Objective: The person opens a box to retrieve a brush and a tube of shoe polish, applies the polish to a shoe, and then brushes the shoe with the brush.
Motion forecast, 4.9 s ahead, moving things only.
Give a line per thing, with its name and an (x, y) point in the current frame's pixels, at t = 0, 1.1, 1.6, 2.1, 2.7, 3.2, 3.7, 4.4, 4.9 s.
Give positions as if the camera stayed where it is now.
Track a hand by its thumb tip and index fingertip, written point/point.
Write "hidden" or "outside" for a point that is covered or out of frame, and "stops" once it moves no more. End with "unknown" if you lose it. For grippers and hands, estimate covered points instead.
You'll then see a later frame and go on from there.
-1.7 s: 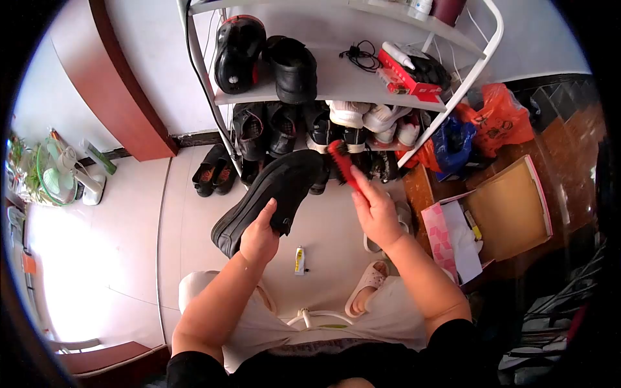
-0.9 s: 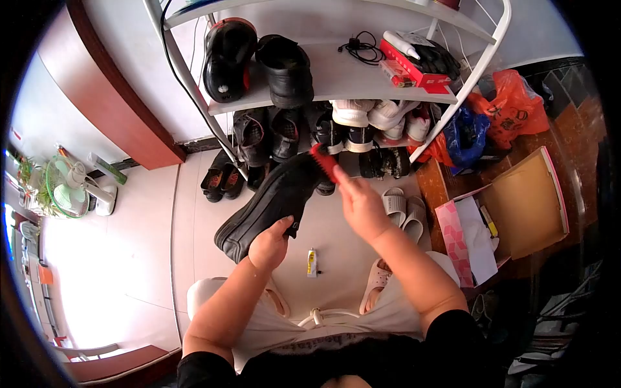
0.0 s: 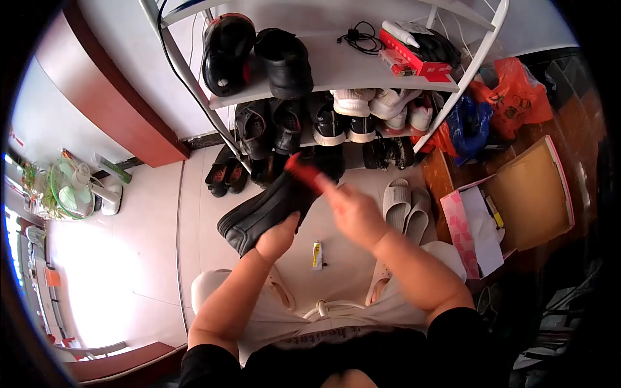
black leather shoe: (278, 201) (276, 204) (282, 228) (269, 217) (272, 202) (285, 189) (287, 189) (284, 192) (271, 195)
red shoe brush: (315, 180) (300, 192) (306, 215) (325, 197) (308, 188) (295, 197) (333, 148) (337, 157) (343, 153)
left hand: (295, 222)/(291, 210) (292, 218)/(294, 206) (303, 234)/(304, 228) (291, 227)/(290, 217) (289, 213)/(286, 208) (249, 187)/(280, 173) (246, 189)/(279, 174) (268, 201)/(285, 189) (284, 214)/(282, 203)
right hand: (338, 202)/(324, 177) (327, 210)/(311, 187) (329, 226)/(311, 213) (340, 213)/(325, 197) (336, 202)/(324, 180) (324, 212)/(305, 189) (344, 180)/(328, 157) (348, 175)/(343, 154) (357, 179)/(351, 155)

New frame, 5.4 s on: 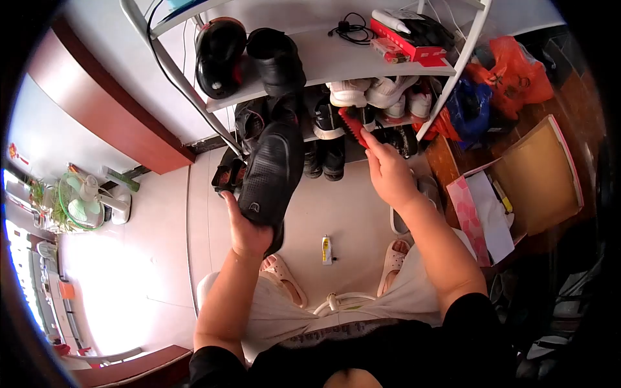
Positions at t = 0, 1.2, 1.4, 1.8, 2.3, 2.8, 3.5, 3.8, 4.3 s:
black leather shoe: (271, 182) (296, 197) (290, 196) (291, 192) (288, 196) (283, 193) (282, 207) (282, 211) (284, 190)
red shoe brush: (356, 131) (331, 145) (313, 186) (326, 154) (323, 156) (306, 176) (303, 189) (299, 195) (357, 147)
left hand: (231, 188)/(266, 172) (265, 199)/(289, 191) (268, 200)/(284, 191) (253, 193)/(285, 182) (249, 192)/(283, 182) (302, 222)/(297, 196) (306, 227)/(306, 216) (304, 232)/(303, 222) (295, 218)/(295, 200)
right hand: (366, 155)/(361, 132) (349, 169)/(337, 144) (343, 196)/(325, 173) (345, 188)/(326, 166) (344, 189)/(323, 168) (336, 190)/(319, 168) (331, 210)/(312, 191) (333, 209)/(312, 186) (367, 163)/(359, 146)

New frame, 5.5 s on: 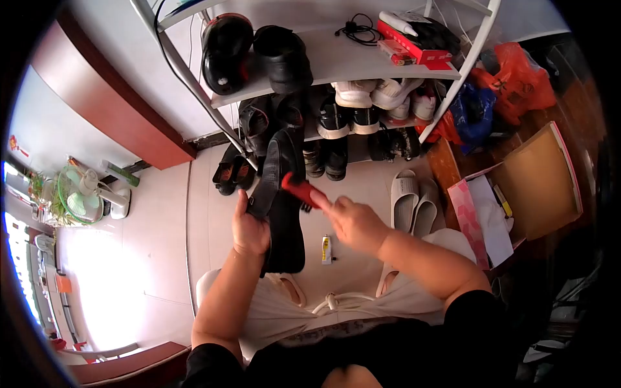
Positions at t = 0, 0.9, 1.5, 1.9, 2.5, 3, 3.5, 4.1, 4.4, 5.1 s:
black leather shoe: (279, 199) (299, 195) (288, 206) (286, 209) (289, 192) (296, 189) (265, 192) (271, 188) (282, 187) (314, 225)
red shoe brush: (308, 194) (328, 154) (338, 163) (329, 174) (333, 156) (335, 142) (281, 229) (296, 206) (362, 125) (312, 168)
left hand: (244, 189)/(272, 181) (267, 203)/(289, 192) (317, 229)/(313, 202) (319, 233)/(314, 208) (303, 214)/(295, 190) (242, 194)/(286, 181) (221, 188)/(258, 172) (225, 187)/(264, 172) (290, 200)/(285, 181) (315, 265)/(312, 262)
right hand: (334, 208)/(318, 187) (345, 187)/(327, 166) (349, 190)/(336, 171) (348, 195)/(332, 174) (342, 184)/(333, 159) (346, 169)/(342, 143) (315, 231)/(294, 209) (328, 216)/(306, 197) (370, 150)/(372, 126) (320, 182)/(321, 178)

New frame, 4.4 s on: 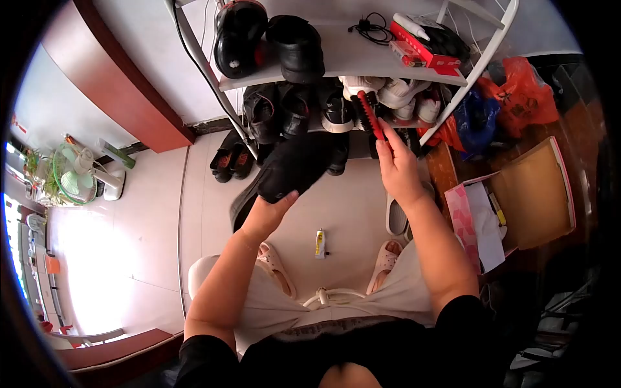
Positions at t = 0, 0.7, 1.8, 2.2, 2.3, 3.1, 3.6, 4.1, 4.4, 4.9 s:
black leather shoe: (286, 175) (314, 216) (308, 212) (302, 205) (283, 189) (301, 199) (295, 189) (289, 197) (301, 191) (321, 194)
red shoe brush: (372, 119) (317, 158) (294, 178) (303, 188) (315, 196) (306, 177) (317, 176) (322, 175) (357, 166) (342, 166)
left hand: (294, 188)/(289, 169) (313, 256)/(309, 254) (265, 180)/(289, 172) (256, 178)/(279, 167) (239, 174)/(261, 163) (276, 184)/(294, 175) (275, 180)/(291, 173) (307, 204)/(304, 210) (307, 207)/(307, 204) (319, 234)/(324, 228)
right hand: (377, 145)/(381, 122) (325, 172)/(325, 170) (314, 200)/(301, 173) (324, 202)/(314, 175) (333, 211)/(323, 186) (323, 199)/(314, 172) (340, 192)/(332, 168) (338, 194)/(331, 174) (362, 167)/(352, 173) (334, 185)/(319, 189)

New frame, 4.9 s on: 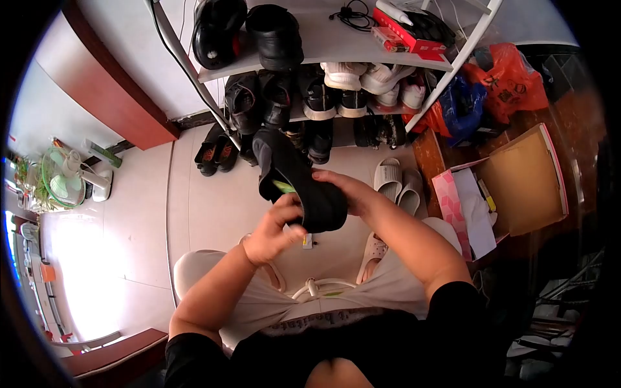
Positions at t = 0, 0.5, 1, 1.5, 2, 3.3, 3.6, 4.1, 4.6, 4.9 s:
black leather shoe: (301, 181) (257, 174) (224, 173) (253, 177) (254, 180) (294, 197) (295, 195) (287, 175) (296, 185) (266, 190)
red shoe brush: (322, 153) (302, 153) (281, 182) (273, 187) (295, 172) (303, 161) (309, 150) (338, 125) (337, 140) (353, 151)
left hand: (300, 222)/(305, 216) (245, 168)/(257, 177) (219, 169)/(248, 164) (227, 171)/(247, 164) (226, 172)/(243, 164) (301, 220)/(295, 227) (307, 222)/(293, 231) (303, 212)/(301, 185) (300, 218)/(299, 197) (276, 210)/(269, 211)
right hand: (315, 172)/(301, 177) (315, 178)/(308, 151) (307, 208)/(288, 182) (308, 208)/(283, 186) (323, 200)/(303, 175) (329, 187)/(311, 165) (334, 178)/(312, 159) (350, 155)/(338, 133) (354, 158)/(345, 138) (366, 164)/(359, 162)

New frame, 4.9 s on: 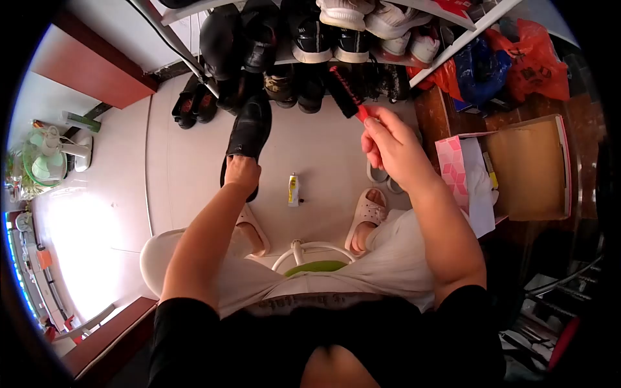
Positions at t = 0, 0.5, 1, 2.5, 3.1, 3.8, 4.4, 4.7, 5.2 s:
black leather shoe: (246, 144) (268, 168) (267, 170) (267, 170) (267, 170) (267, 170) (267, 170) (267, 170) (272, 159)
red shoe brush: (353, 102) (368, 104) (371, 109) (329, 164) (334, 159) (364, 142) (367, 127) (365, 124) (359, 117)
left hand: (257, 167)/(250, 168) (273, 188)/(267, 183) (298, 192)/(287, 186) (295, 177)/(308, 180) (290, 169)/(303, 174) (300, 174)/(302, 173) (294, 197)/(297, 192) (292, 181)/(290, 180) (261, 162)/(265, 163)
right hand: (369, 121)/(360, 117) (384, 122)/(372, 115) (382, 123)/(374, 115) (346, 172)/(331, 176) (354, 166)/(340, 171) (377, 143)/(363, 152) (381, 130)/(365, 136) (379, 124)/(363, 130) (375, 120)/(358, 122)

